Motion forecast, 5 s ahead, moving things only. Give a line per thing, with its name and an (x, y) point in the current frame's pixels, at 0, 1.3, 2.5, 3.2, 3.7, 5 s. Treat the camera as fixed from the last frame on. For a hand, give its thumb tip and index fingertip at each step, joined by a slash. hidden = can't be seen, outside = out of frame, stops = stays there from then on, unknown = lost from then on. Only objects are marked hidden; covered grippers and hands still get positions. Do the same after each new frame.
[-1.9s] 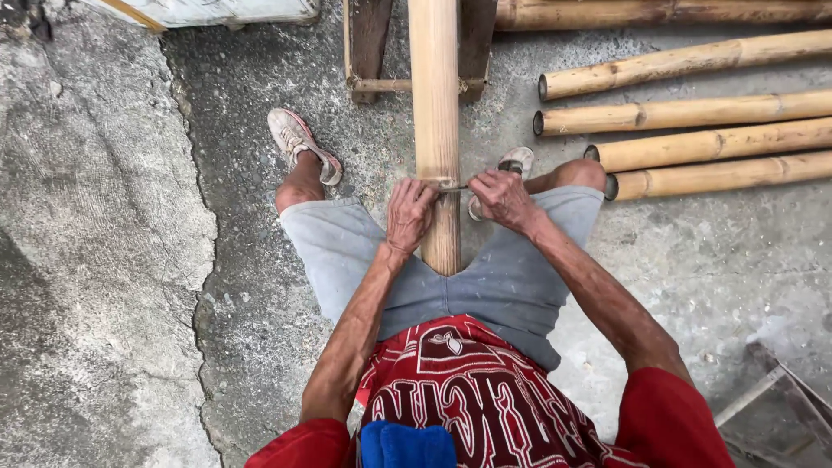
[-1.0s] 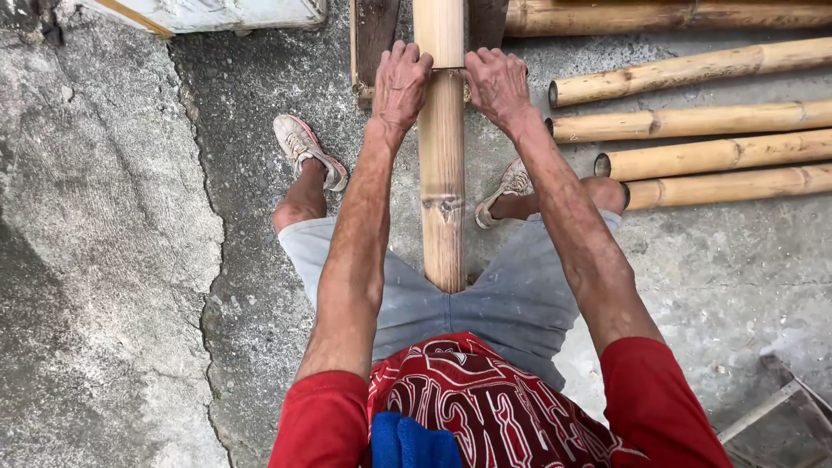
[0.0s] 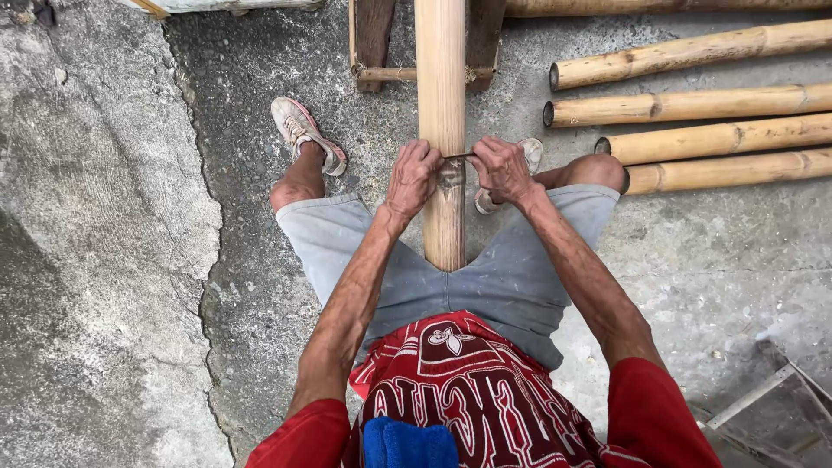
metal scraping knife: (462, 156) (459, 182) (459, 100) (458, 181) (464, 84) (462, 180)
left hand: (437, 162)/(436, 160) (432, 195)/(434, 184) (420, 109)/(427, 100) (427, 191)/(431, 184) (435, 86)/(434, 87) (432, 188)/(435, 179)
right hand: (470, 156)/(478, 152) (472, 182)/(478, 179) (476, 100)/(477, 105) (468, 183)/(476, 180) (472, 87)/(484, 92) (479, 184)/(479, 179)

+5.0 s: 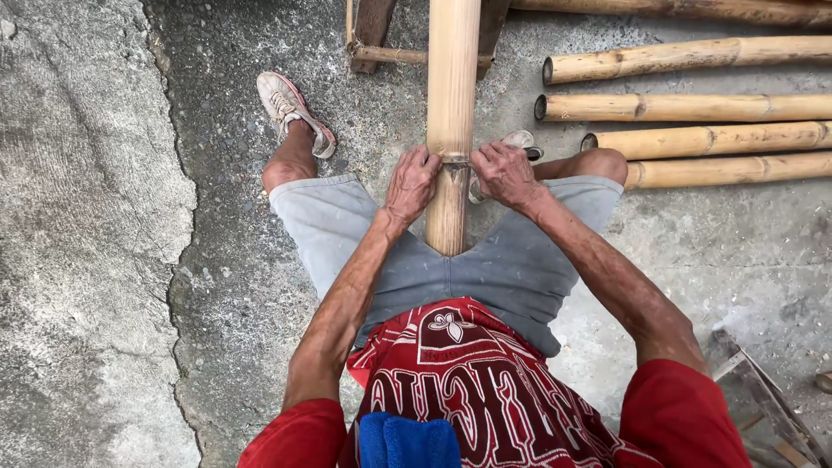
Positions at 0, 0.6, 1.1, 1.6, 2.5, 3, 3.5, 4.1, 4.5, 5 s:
metal scraping knife: (463, 162) (467, 91) outside (474, 61) (460, 147) (467, 53) (456, 154) (459, 187) (466, 74) (468, 50)
left hand: (432, 170)/(436, 160) (440, 93)/(438, 95) outside (437, 67)/(444, 53) (429, 151)/(435, 149) (425, 59)/(436, 43) (427, 168)/(431, 158) (430, 194)/(436, 190) (434, 82)/(439, 76) (429, 58)/(439, 48)
right hand: (480, 167)/(481, 161) (477, 98)/(486, 100) outside (496, 64)/(497, 67) (469, 149)/(480, 153) (489, 60)/(488, 53) (473, 165)/(470, 157) (468, 189)/(478, 191) (476, 85)/(484, 88) (477, 56)/(486, 53)

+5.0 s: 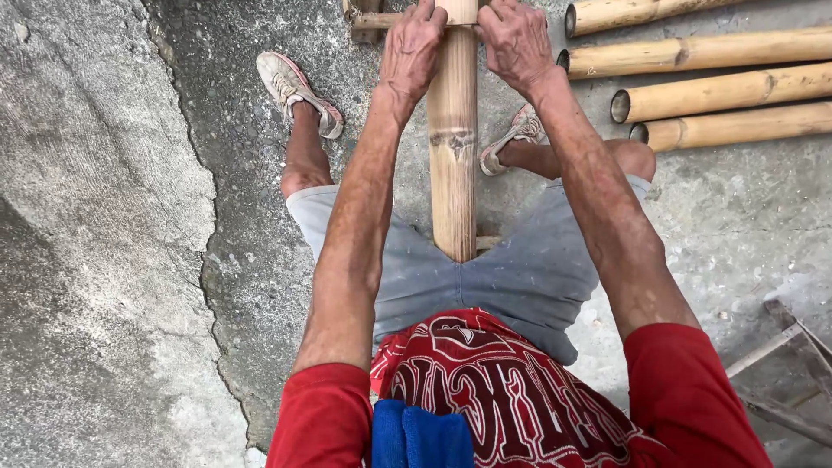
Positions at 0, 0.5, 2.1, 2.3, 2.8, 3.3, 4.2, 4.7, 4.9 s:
metal scraping knife: (468, 25) (463, 114) (455, 29) (460, 63) (458, 173) (456, 192) (463, 48) (462, 167) (463, 210)
left hand: (426, 37)/(436, 24) (434, 126)/(434, 113) (413, 39)/(426, 25) (423, 67)/(429, 58) (427, 192)/(434, 173) (427, 203)/(433, 194) (430, 54)/(433, 45) (435, 178)/(438, 167) (435, 220)/(438, 212)
right hand: (478, 31)/(488, 28) (472, 116)/(481, 116) unknown

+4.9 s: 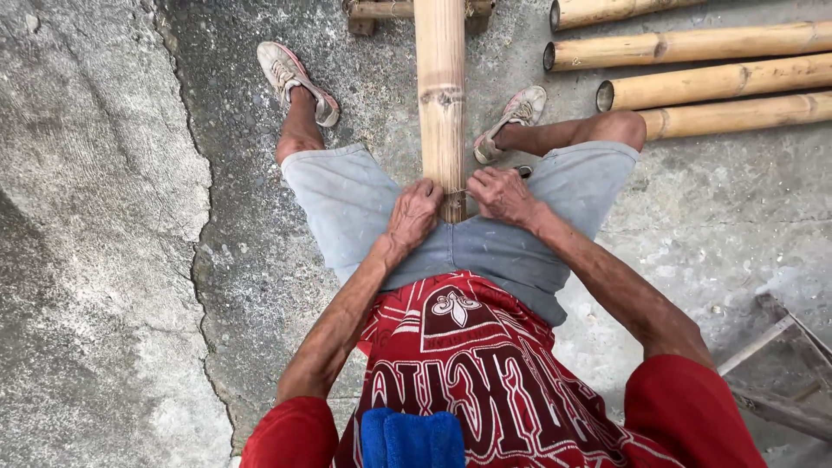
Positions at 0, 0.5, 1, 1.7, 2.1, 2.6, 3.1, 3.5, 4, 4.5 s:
metal scraping knife: (460, 192) (452, 139) (458, 4) (455, 126) (455, 191) (453, 86) (454, 15) (456, 105) (455, 192) (457, 103)
left hand: (432, 203)/(435, 194) (420, 147)/(429, 141) (423, 9)/outside (426, 134)/(432, 122) (425, 200)/(432, 192) (423, 88)/(428, 87) (425, 22)/(430, 8) (429, 115)/(433, 103) (424, 207)/(431, 197) (429, 106)/(436, 103)
right hand: (475, 192)/(478, 186) (460, 145)/(469, 145) (469, 8)/(477, 5) (468, 130)/(473, 130) (471, 194)/(472, 188) (460, 92)/(471, 93) (476, 22)/(473, 11) (476, 107)/(476, 109) (473, 192)/(472, 186) (470, 105)/(479, 107)

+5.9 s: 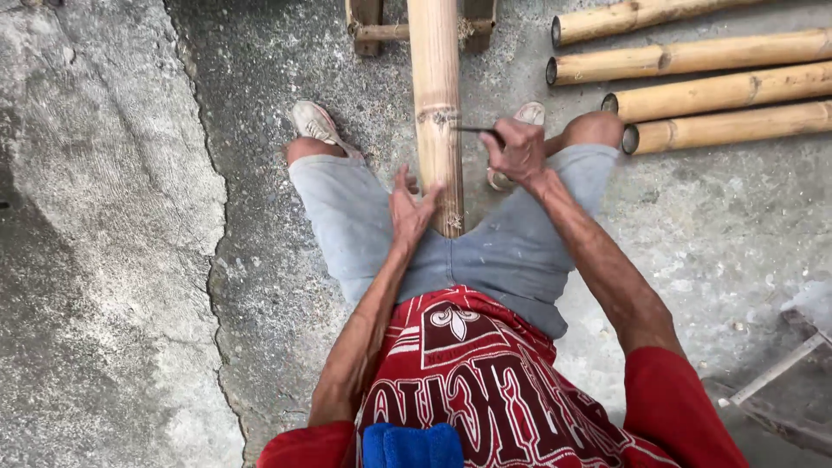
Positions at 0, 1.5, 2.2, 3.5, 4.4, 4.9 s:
metal scraping knife: (478, 130) (460, 178) (451, 41) (459, 125) (457, 87) (458, 190)
left hand: (441, 181)/(410, 163) (431, 188)/(438, 181) (418, 46)/(423, 34) (431, 130)/(434, 130) (428, 96)/(432, 81) (433, 202)/(435, 195)
right hand: (484, 132)/(499, 139) (469, 181)/(477, 178) (462, 43)/(470, 40) (467, 129)/(476, 128) (465, 87)/(477, 90) (469, 192)/(476, 189)

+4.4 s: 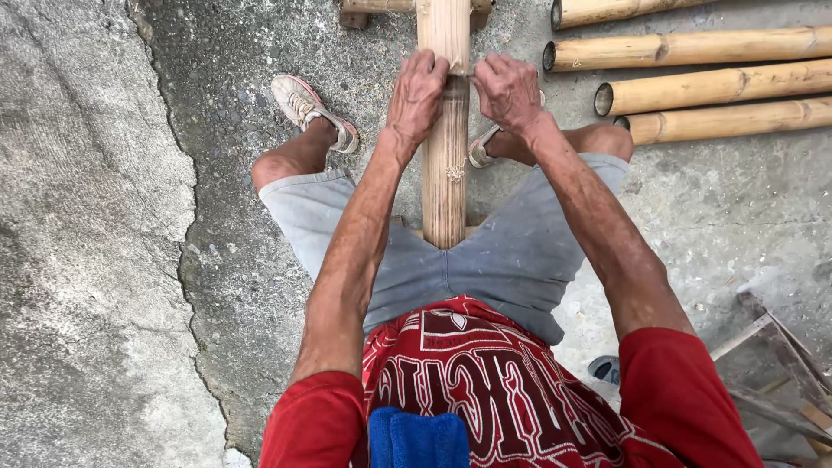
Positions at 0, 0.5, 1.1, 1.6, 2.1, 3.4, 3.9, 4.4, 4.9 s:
metal scraping knife: (465, 75) (465, 187) (465, 114) (463, 9) (461, 65) (471, 153) (470, 97) (472, 24) (468, 105)
left hand: (434, 85)/(439, 69) (439, 199)/(441, 192) (437, 119)/(438, 120) (424, 16)/(434, 4) (434, 72)/(432, 67) (445, 164)/(444, 157) (437, 108)/(440, 100) (434, 27)/(435, 20) (434, 109)/(433, 106)
right hand: (474, 76)/(487, 80) (476, 188)/(484, 186) (472, 118)/(481, 124) (470, 12)/(479, 10) (474, 65)/(480, 70) (480, 158)/(486, 147) (476, 100)/(488, 101) (477, 27)/(492, 26) (474, 109)/(487, 109)

